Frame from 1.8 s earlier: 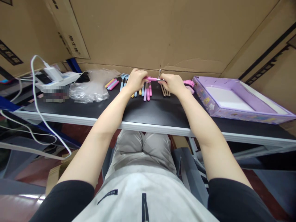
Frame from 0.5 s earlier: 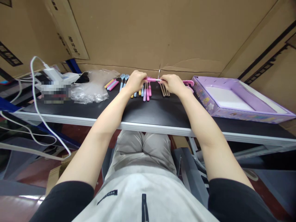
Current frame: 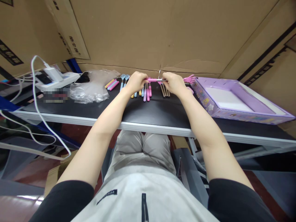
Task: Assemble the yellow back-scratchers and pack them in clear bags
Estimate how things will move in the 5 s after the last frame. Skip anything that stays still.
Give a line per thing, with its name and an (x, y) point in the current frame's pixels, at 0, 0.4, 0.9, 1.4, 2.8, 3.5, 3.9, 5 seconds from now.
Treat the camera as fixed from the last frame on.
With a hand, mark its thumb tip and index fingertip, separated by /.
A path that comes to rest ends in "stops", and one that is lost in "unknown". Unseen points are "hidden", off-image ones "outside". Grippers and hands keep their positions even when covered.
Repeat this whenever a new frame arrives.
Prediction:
left hand: (146, 81)/(148, 83) (146, 81)/(149, 83) (146, 81)/(148, 83) (145, 82)/(147, 83) (146, 83)/(148, 84) (146, 82)/(148, 83) (146, 82)/(148, 84) (148, 84)/(144, 88)

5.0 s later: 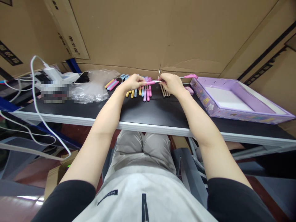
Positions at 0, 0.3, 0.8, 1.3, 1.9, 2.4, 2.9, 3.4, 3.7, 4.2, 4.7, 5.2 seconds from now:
pink back-scratcher: (175, 79) (195, 79) (178, 79) (164, 83) (160, 86) stops
pink handle grip: (148, 83) (132, 81) (118, 82) (116, 85) stops
purple back-scratcher: (145, 90) (145, 90) (145, 90) (145, 90) (145, 90) (145, 90) (146, 88) (151, 80) (165, 81) (166, 83) (169, 82) (169, 85)
purple handle grip: (145, 96) (145, 96) (145, 96) (145, 96) (145, 96) (145, 96) (145, 96) (146, 85) (152, 82) (151, 84) (153, 82) (154, 84)
left hand: (148, 84)/(144, 88) (133, 83)/(131, 86) (119, 82)/(114, 80) (120, 85)/(116, 79) (141, 85)/(142, 85) (148, 89)/(145, 89) (147, 90)/(145, 89) (146, 85)/(145, 85) (149, 85)/(152, 81) (148, 86)/(151, 83) (149, 85)/(152, 83) (149, 86)/(153, 86)
right hand: (160, 83)/(156, 82) (175, 77)/(172, 77) (164, 78)/(161, 78) (158, 86)/(153, 87) (161, 94)/(154, 93) (161, 93)/(152, 92) (161, 92)/(153, 90) (161, 89)/(153, 80) (159, 84)/(154, 79) (158, 85)/(154, 84) (157, 84)/(156, 85) (154, 85)/(157, 89)

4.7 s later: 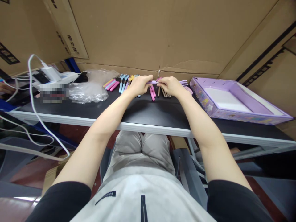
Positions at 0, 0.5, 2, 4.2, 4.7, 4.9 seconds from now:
purple back-scratcher: (168, 83) (168, 86) (175, 75) (178, 77) (161, 83) (162, 86)
purple handle grip: (152, 83) (153, 85) (152, 78) hidden (114, 87) (114, 87)
left hand: (148, 85)/(151, 83) (148, 86)/(152, 87) (160, 78)/(146, 82) unknown
right hand: (156, 84)/(155, 85) (153, 85)/(156, 89) (157, 77)/(158, 80) (171, 81)/(169, 84) (163, 86)/(158, 87) (165, 88)/(159, 89)

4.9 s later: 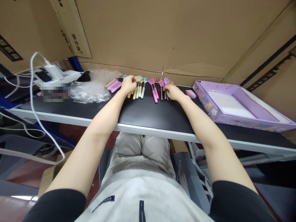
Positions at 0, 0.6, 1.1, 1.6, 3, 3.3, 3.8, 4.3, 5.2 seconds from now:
pink back-scratcher: (154, 91) (154, 91) (150, 89) (160, 84) (179, 79) (199, 74) (189, 82) (172, 81) (165, 90)
pink handle grip: (155, 97) (156, 98) (149, 96) (153, 86) (148, 81) (122, 71) (117, 82) (118, 85) (117, 86)
left hand: (134, 84)/(137, 82) (156, 97)/(157, 95) (149, 96)/(152, 92) (150, 88)/(155, 84) (145, 82)/(144, 82) (122, 73)/(122, 73) (120, 87)/(119, 79) (122, 87)/(122, 83) (123, 88)/(123, 83)
right hand: (168, 91)/(161, 91) (164, 91)/(158, 90) (159, 92)/(157, 94) (162, 86)/(159, 79) (168, 81)/(167, 83) (184, 76)/(183, 76) (175, 86)/(172, 87) (168, 85)/(162, 87) (166, 91)/(158, 91)

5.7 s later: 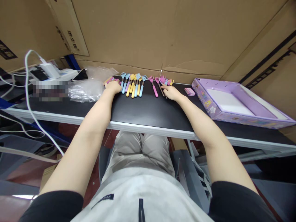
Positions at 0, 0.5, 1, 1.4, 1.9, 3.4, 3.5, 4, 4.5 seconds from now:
pink back-scratcher: (154, 87) (154, 87) (152, 88) (156, 77) (162, 81) (189, 82) (184, 82) (173, 82) (161, 80)
pink handle grip: (155, 93) (155, 93) (151, 94) (148, 92) (148, 85) (130, 78) (130, 76) (112, 82) (116, 81)
left hand: (121, 84)/(121, 82) (121, 81)/(123, 79) (141, 85)/(144, 86) (158, 83)/(151, 88) (149, 85)/(149, 89) (136, 76)/(132, 81) (134, 74)/(131, 78) (125, 80)/(119, 73) (123, 83)/(119, 80)
right hand: (164, 90)/(157, 90) (160, 89)/(154, 87) (152, 94)/(148, 97) (147, 93)/(140, 93) (156, 87)/(151, 82) (180, 80)/(179, 83) (177, 81)/(177, 82) (166, 84)/(161, 84) (158, 83)/(155, 85)

